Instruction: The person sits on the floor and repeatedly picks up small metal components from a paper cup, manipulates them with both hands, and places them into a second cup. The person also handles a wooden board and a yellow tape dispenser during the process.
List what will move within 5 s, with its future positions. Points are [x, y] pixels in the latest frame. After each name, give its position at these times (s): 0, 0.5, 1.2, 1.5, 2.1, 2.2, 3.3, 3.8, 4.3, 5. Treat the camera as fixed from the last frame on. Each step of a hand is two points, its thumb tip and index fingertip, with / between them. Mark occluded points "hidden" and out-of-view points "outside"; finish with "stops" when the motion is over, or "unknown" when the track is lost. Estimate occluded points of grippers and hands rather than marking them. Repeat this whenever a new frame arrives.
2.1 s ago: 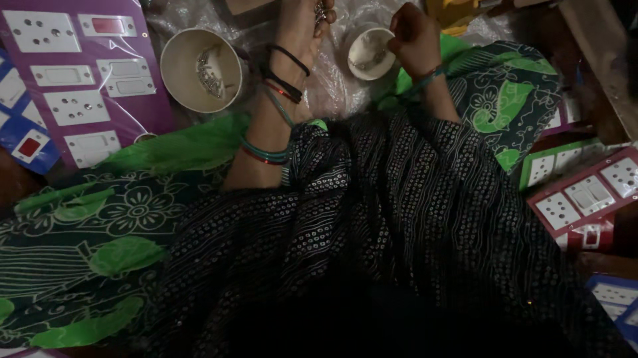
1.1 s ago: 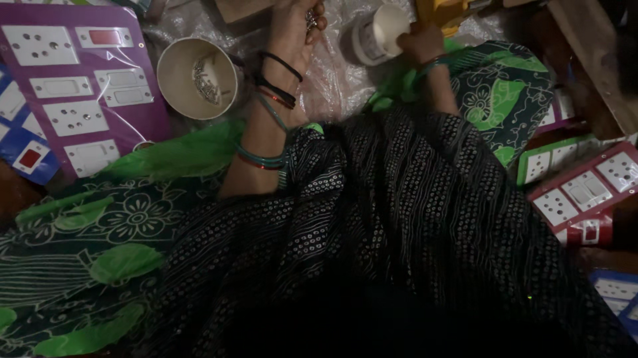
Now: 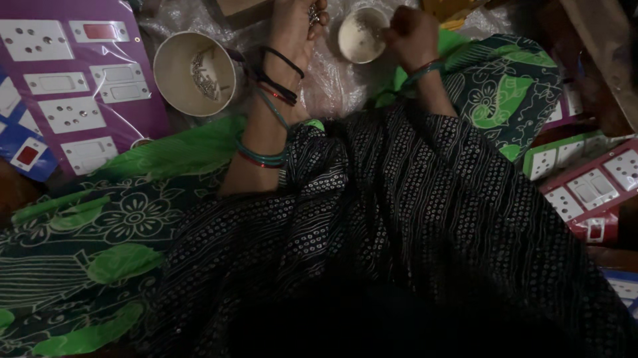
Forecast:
handful of small metal screws: [314, 15] [313, 14] [315, 15] [321, 7] [328, 10] [334, 15] hidden hidden [372, 37] [360, 49]
left hand: outside outside outside outside outside outside [371, 22]/[370, 32] [367, 29]/[364, 34] [367, 28]/[363, 32] [356, 16]/[365, 29]
right hand: [381, 26]/[394, 25] [383, 21]/[394, 24] [370, 24]/[370, 21] [360, 23]/[367, 23] [365, 25]/[369, 24] [366, 26]/[371, 27] [373, 29]/[372, 20] [388, 29]/[388, 22] [380, 38]/[377, 27] [389, 16]/[386, 15]

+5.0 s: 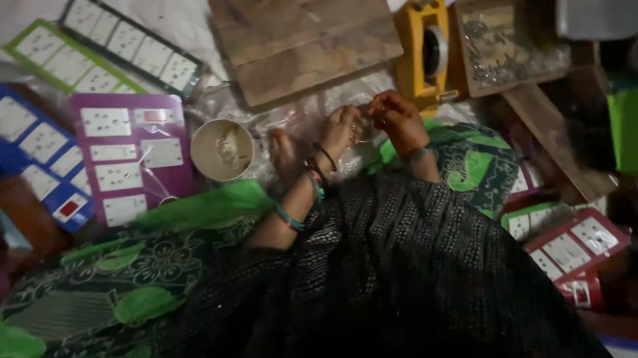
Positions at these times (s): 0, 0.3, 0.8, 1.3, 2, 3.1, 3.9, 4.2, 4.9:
left hand: [351, 106]/[359, 115] [355, 105]/[364, 118] [367, 106]/[370, 123] [366, 106]/[368, 119] [366, 109]/[358, 119] [352, 97]/[361, 108] [363, 100]/[370, 112] stops
right hand: [377, 108]/[374, 108] [357, 134]/[360, 128] [366, 117]/[369, 116] [369, 116]/[369, 109] [373, 119]/[371, 111] [363, 113]/[361, 110] [363, 113]/[364, 113] [365, 105]/[367, 108] [369, 114]/[369, 103]

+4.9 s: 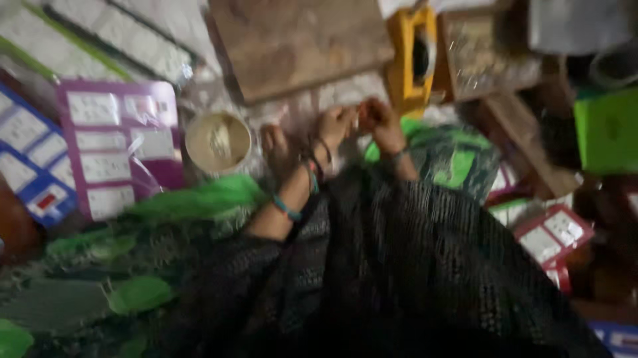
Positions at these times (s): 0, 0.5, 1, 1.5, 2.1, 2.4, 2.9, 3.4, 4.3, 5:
left hand: [357, 103]/[360, 114] [356, 111]/[350, 118] [357, 112]/[350, 117] [354, 110]/[345, 119] [359, 98]/[358, 106] [367, 97]/[363, 103] [363, 100]/[364, 103] [359, 105]/[358, 117] [355, 99]/[354, 116] [354, 105]/[353, 111]
right hand: [359, 114]/[360, 103] [363, 118]/[362, 113] [358, 126]/[359, 121] [360, 108]/[359, 105] [364, 101]/[360, 110] [368, 102]/[367, 106] [367, 105]/[366, 108] [362, 114]/[363, 112] [358, 107]/[357, 108] [354, 110]/[355, 112]

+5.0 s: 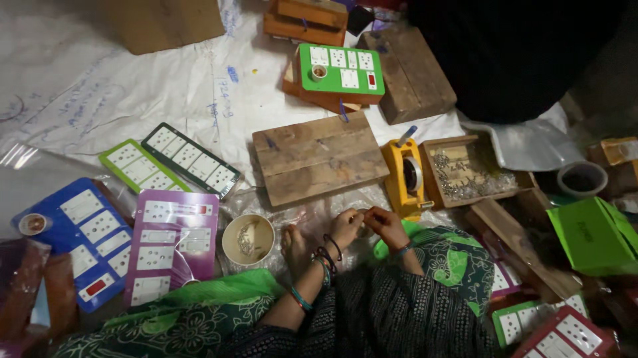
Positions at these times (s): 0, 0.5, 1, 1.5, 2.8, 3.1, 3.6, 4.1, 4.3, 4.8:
right hand: [363, 218]/[364, 220] [363, 217]/[361, 215] [370, 212]/[366, 213] [358, 229]/[351, 217] [366, 216]/[367, 202] [367, 230]/[365, 225] [373, 226]/[371, 222] [373, 235]/[367, 224] [378, 221]/[377, 218] [371, 231]/[365, 226]

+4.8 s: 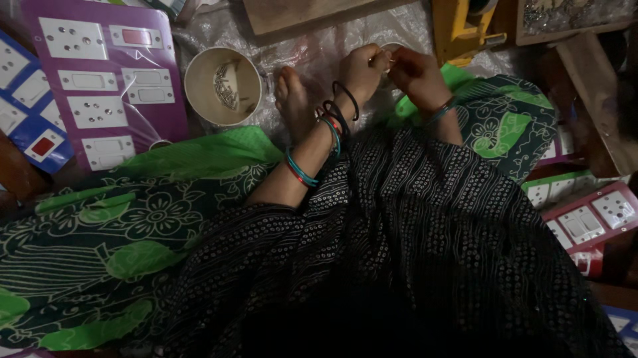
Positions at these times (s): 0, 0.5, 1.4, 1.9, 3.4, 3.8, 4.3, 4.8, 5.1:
left hand: [387, 52]/[385, 62] [394, 55]/[390, 64] [429, 120]/[433, 112] [431, 110]/[434, 101] [394, 40]/[402, 49] [352, 53]/[367, 53] [392, 20]/[395, 35] [368, 34]/[383, 48] [372, 36]/[388, 55]
right hand: [394, 72]/[388, 64] [411, 53]/[406, 46] [330, 10]/[333, 5] [327, 15]/[339, 15] [424, 69]/[418, 63] [316, 30]/[305, 27] [409, 31]/[406, 22] [374, 67]/[368, 54] [378, 63]/[375, 49]

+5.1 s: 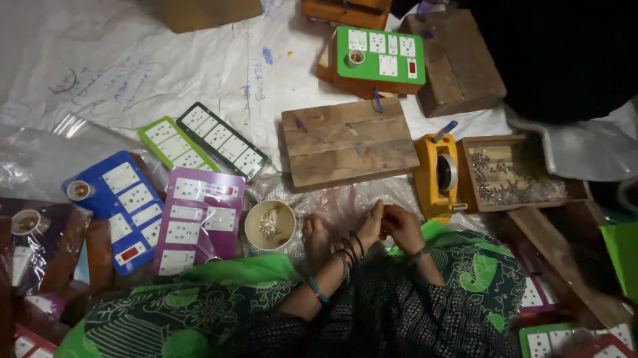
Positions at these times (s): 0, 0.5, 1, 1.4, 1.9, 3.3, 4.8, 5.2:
left hand: [379, 202]/[392, 216] [391, 209]/[389, 216] [388, 212]/[389, 216] [388, 215]/[384, 220] [388, 215]/[383, 219] [385, 202]/[390, 208] [389, 210]/[386, 212] [389, 210]/[385, 214]
right hand: [383, 221]/[381, 211] [395, 212]/[393, 209] [397, 217]/[397, 211] [392, 225]/[390, 219] [403, 222]/[398, 216] [381, 225]/[379, 217] [392, 215]/[391, 213] [390, 220]/[389, 210]

